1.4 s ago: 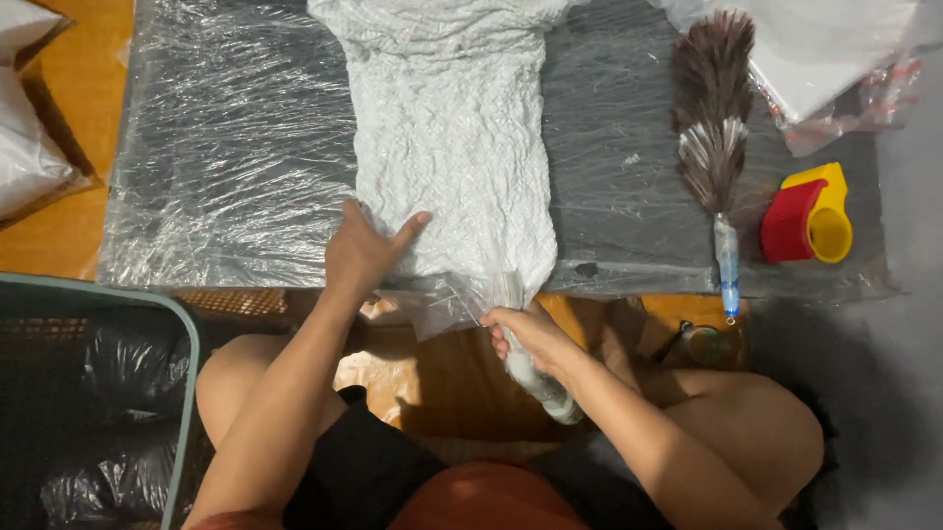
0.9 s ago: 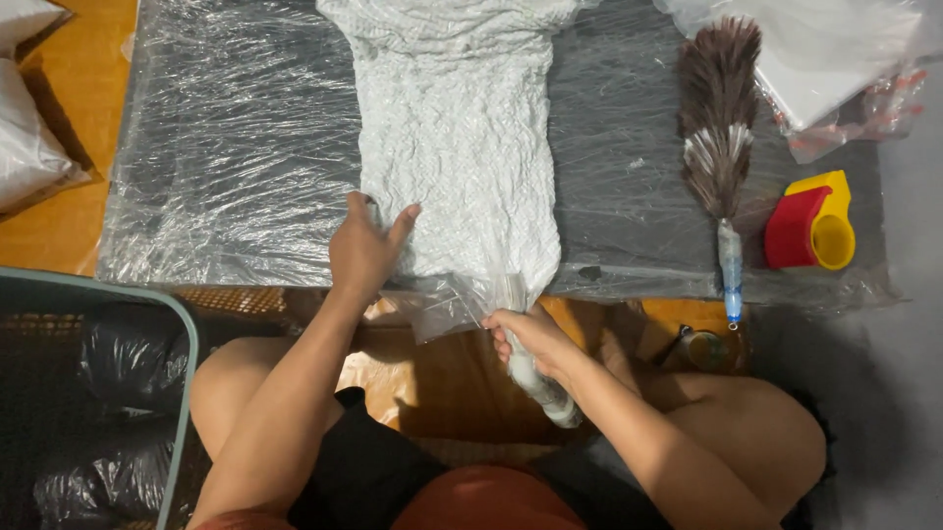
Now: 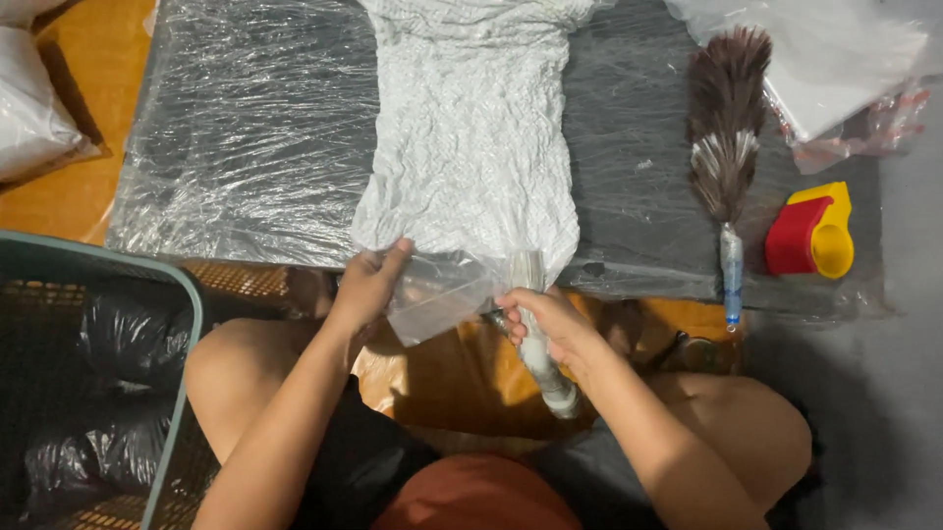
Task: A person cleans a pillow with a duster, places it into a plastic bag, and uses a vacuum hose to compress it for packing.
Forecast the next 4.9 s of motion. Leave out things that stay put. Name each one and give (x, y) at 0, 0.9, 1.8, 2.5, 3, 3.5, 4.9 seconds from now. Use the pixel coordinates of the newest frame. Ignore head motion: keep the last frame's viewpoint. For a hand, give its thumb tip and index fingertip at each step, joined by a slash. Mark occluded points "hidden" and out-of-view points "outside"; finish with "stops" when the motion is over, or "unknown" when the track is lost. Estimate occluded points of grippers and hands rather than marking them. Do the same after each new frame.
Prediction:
white vacuum hose nozzle: (536, 342) (535, 345) (522, 352) (507, 362) (499, 364) (493, 367) (510, 359)
white pillow in clear plastic bag: (471, 130) (468, 136) (469, 139) (473, 146) (479, 137) (469, 141) (464, 149)
left hand: (409, 246)/(401, 276) (382, 224)/(386, 258) (433, 338)/(485, 337) (531, 363)/(528, 353) (524, 364)/(505, 342) (519, 364)/(476, 332) (503, 341)/(503, 321)
right hand: (499, 298)/(515, 310) (494, 300)/(511, 314) (494, 292)/(492, 293) (484, 287)/(477, 284) (493, 261)/(486, 270) (487, 239)/(484, 262) (509, 238)/(477, 259)

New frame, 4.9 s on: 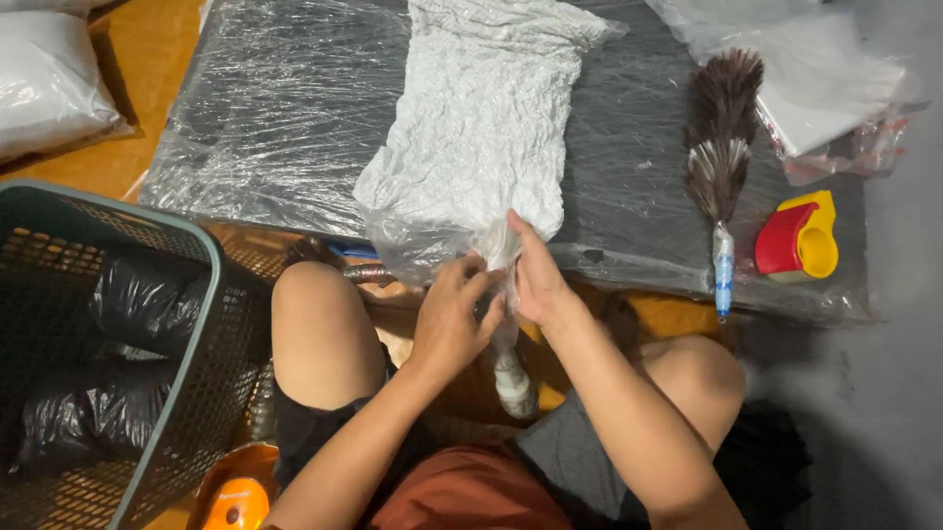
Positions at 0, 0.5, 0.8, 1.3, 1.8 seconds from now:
left hand: (499, 299)/(500, 280) (503, 264)/(500, 262) (488, 234)/(481, 229) (485, 311)/(511, 338) (499, 360)/(504, 374)
right hand: (512, 214)/(481, 236) (519, 219)/(489, 248) (518, 214)/(485, 233) (498, 215)/(484, 244) (523, 211)/(523, 235)

